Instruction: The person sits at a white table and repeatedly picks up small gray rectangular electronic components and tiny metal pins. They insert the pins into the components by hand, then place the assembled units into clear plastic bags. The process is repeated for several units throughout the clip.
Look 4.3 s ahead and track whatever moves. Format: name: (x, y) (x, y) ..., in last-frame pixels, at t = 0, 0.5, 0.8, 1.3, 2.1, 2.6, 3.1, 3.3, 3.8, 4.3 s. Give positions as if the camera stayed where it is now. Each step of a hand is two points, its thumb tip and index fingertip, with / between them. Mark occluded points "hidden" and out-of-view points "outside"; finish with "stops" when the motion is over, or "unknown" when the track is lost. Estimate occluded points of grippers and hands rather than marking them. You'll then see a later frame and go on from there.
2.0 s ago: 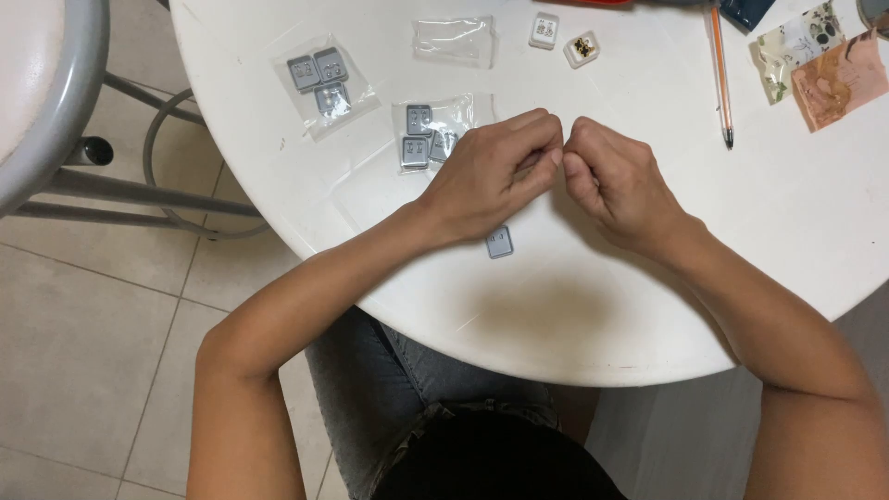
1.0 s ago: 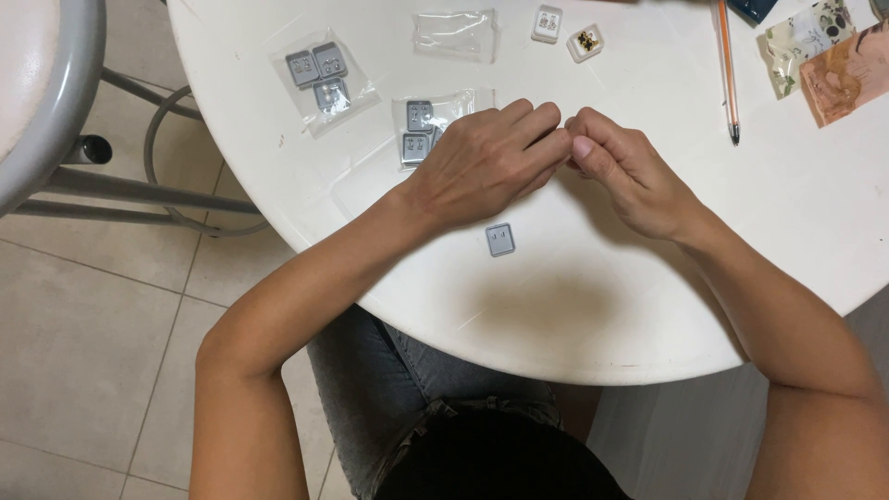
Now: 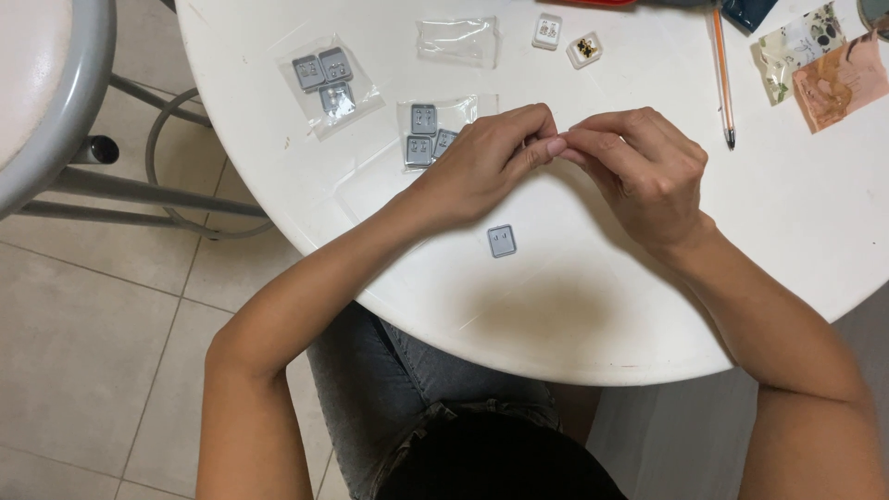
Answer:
small gray square case: (501, 242) (501, 242) (501, 242) (501, 242) (501, 242) (504, 251) (523, 207) (525, 209) stops
tiny metal pin: (560, 136) (561, 149) hidden hidden (569, 140) (548, 196) (549, 199) (536, 207) hidden hidden
left hand: (561, 140)/(546, 156) (557, 132)/(549, 163) (556, 138)/(545, 169) (560, 142)/(550, 171) (568, 144)/(540, 144) (507, 251)/(499, 237) (534, 241)/(507, 184) (525, 228)/(514, 194) (526, 224)/(504, 205) (526, 226)/(505, 204)
right hand: (566, 137)/(566, 137) (550, 160)/(568, 145) (557, 159)/(574, 154) (567, 152)/(581, 157) (566, 139)/(580, 138) (544, 201)/(553, 195) (548, 203)/(554, 195) (537, 201)/(543, 198) (535, 193)/(536, 202) (529, 196)/(533, 197)

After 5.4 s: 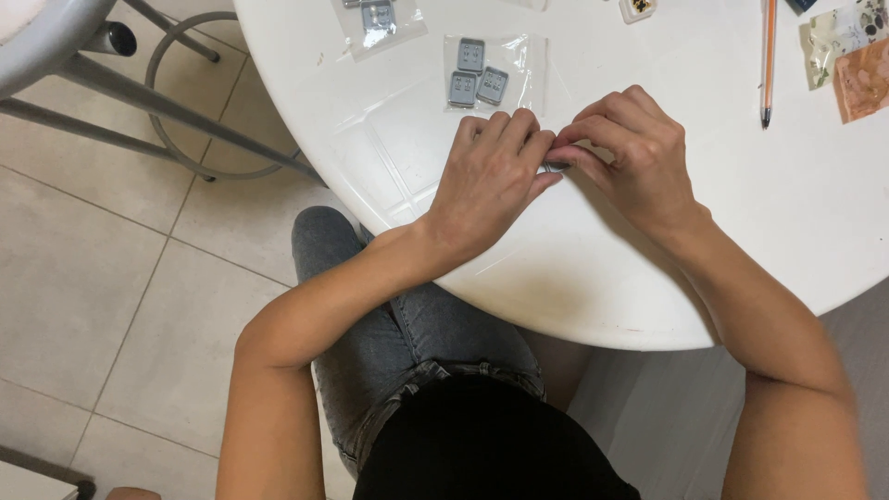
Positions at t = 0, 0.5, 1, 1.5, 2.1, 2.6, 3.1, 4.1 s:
small gray square case: (553, 164) (550, 168) (554, 162) (552, 163) (547, 158) (740, 103) (733, 115) (733, 115)
left hand: (556, 176)/(541, 140) (552, 176)/(543, 142) (554, 174)/(546, 141) (552, 176)/(544, 141) (541, 174)/(542, 142) (717, 112)/(721, 96) (508, 113)/outside (499, 128)/(487, 43)
right hand: (545, 145)/(565, 139) (552, 150)/(563, 147) (566, 148)/(566, 143) (561, 148)/(565, 145) (565, 172)/(568, 178) (556, 297)/(546, 278) (592, 98)/(590, 67) (513, 78)/(513, 64)

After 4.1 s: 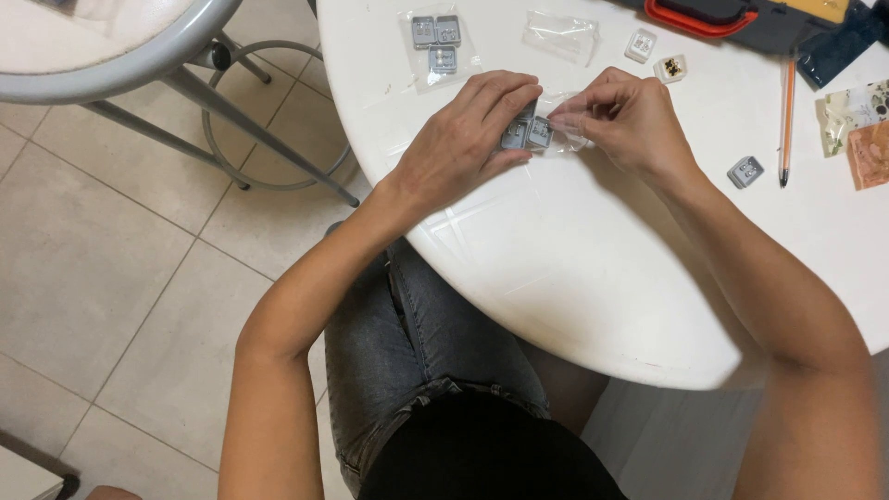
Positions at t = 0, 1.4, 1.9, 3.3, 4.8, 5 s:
small gray square case: (538, 133) (618, 177) stops
clear plastic bag of gray cases: (542, 125) (541, 89) stops
left hand: (537, 161)/(536, 88) (629, 198)/(627, 126) (640, 144)/(648, 148) (635, 172)/(645, 161) (633, 147)/(640, 146) (632, 147)/(642, 141)
right hand: (552, 119)/(553, 107) (642, 159)/(647, 153) (650, 162)/(646, 159) (651, 163)/(622, 191) (627, 160)/(635, 158) (627, 158)/(635, 160)

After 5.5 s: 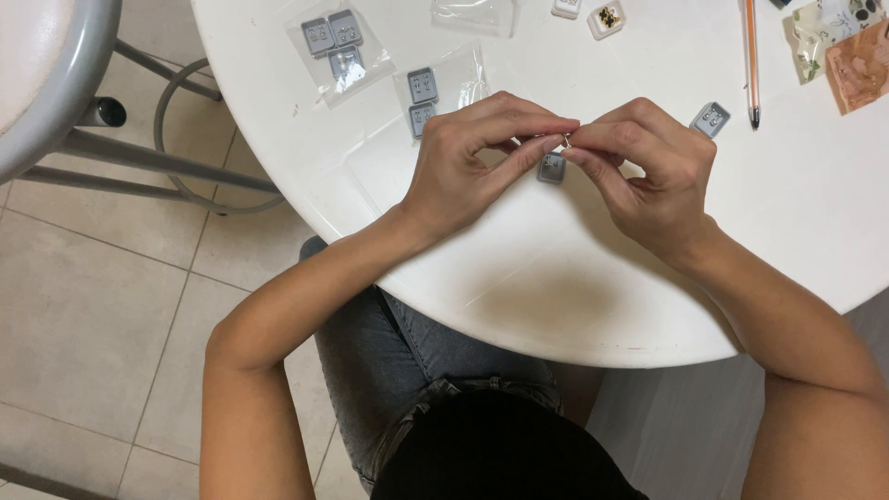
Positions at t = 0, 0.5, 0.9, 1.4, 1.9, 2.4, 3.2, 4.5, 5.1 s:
tiny metal pin: (567, 142) (569, 142) (570, 141) (575, 144) (579, 145) (576, 141) (578, 135) (578, 145) (604, 133)
left hand: (557, 143)/(571, 127) (558, 137)/(570, 123) (558, 139)/(570, 125) (566, 141)/(580, 125) (567, 146)/(579, 132) (565, 141)/(578, 127) (563, 136)/(573, 127) (571, 152)/(567, 147) (641, 81)/(673, 52)
right hand: (566, 144)/(572, 145) (569, 144)/(577, 146) (570, 140)/(579, 145) (579, 138)/(581, 146) (585, 134)/(584, 147) (574, 141)/(600, 130) (582, 129)/(596, 127) (583, 146)/(584, 136) (664, 76)/(643, 105)

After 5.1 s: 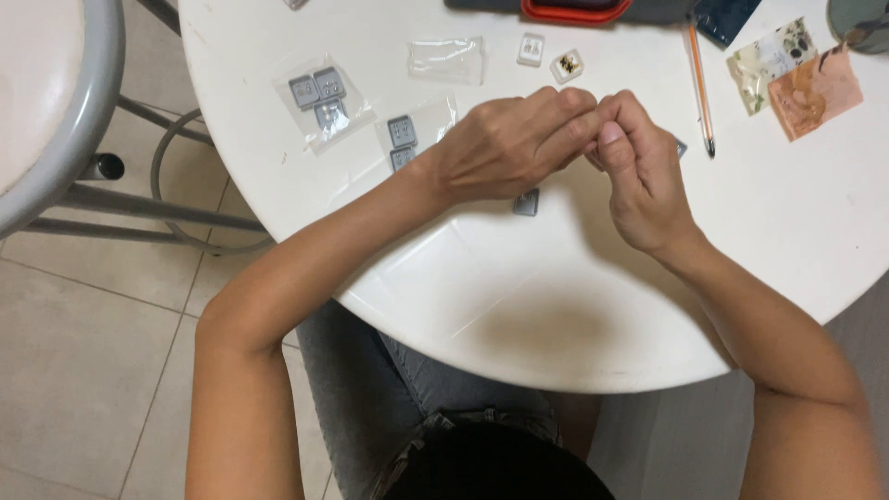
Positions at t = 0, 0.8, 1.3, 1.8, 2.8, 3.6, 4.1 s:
tiny metal pin: (559, 175) (588, 159) (598, 151) (591, 152) (591, 158) (594, 162) (585, 118)
left hand: (588, 129)/(613, 103) (583, 114)/(598, 119) (588, 136)/(604, 125) (588, 138)/(599, 130) (581, 147)/(600, 135) (583, 151)/(600, 141) (575, 109)/(585, 98)
right hand: (608, 123)/(595, 148) (585, 163)/(586, 162) (593, 171)/(597, 172) (583, 172)/(593, 169) (582, 176)/(593, 173) (588, 173)/(595, 177) (582, 138)/(582, 122)

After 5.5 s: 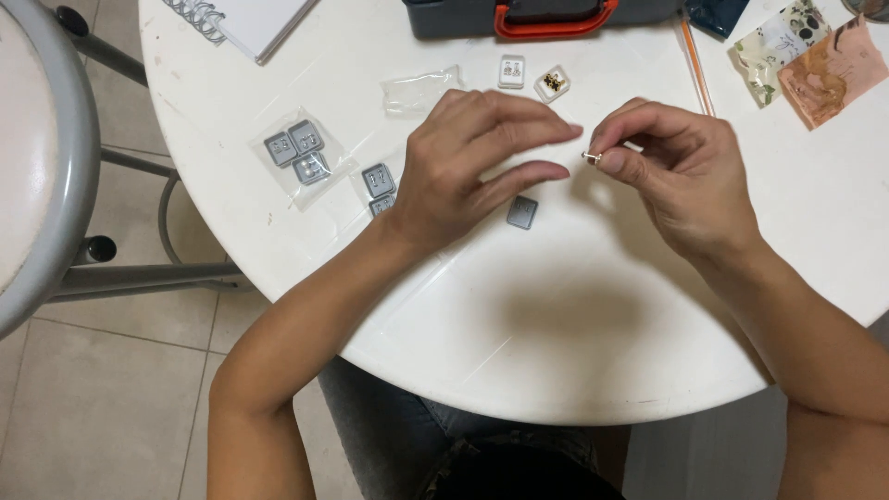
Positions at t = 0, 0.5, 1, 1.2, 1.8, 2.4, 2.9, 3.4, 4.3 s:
tiny metal pin: (592, 157) (581, 180) (577, 180) (579, 180) (573, 174) (568, 166) (565, 161) hidden hidden
left hand: (567, 167)/(570, 131) (560, 180)/(579, 171) (573, 180)/(566, 165) (572, 184)/(566, 165) (543, 153)/(558, 166) (548, 154)/(558, 158) (556, 158)/(552, 161) (541, 154)/(552, 161) (550, 164)/(548, 194)
right hand: (597, 153)/(601, 148) (592, 168)/(567, 180) (577, 181)/(586, 171) (580, 186)/(592, 162) (583, 173)/(575, 187) (583, 156)/(590, 186) (589, 145)/(577, 147) (578, 156)/(579, 191) (560, 158)/(561, 148)

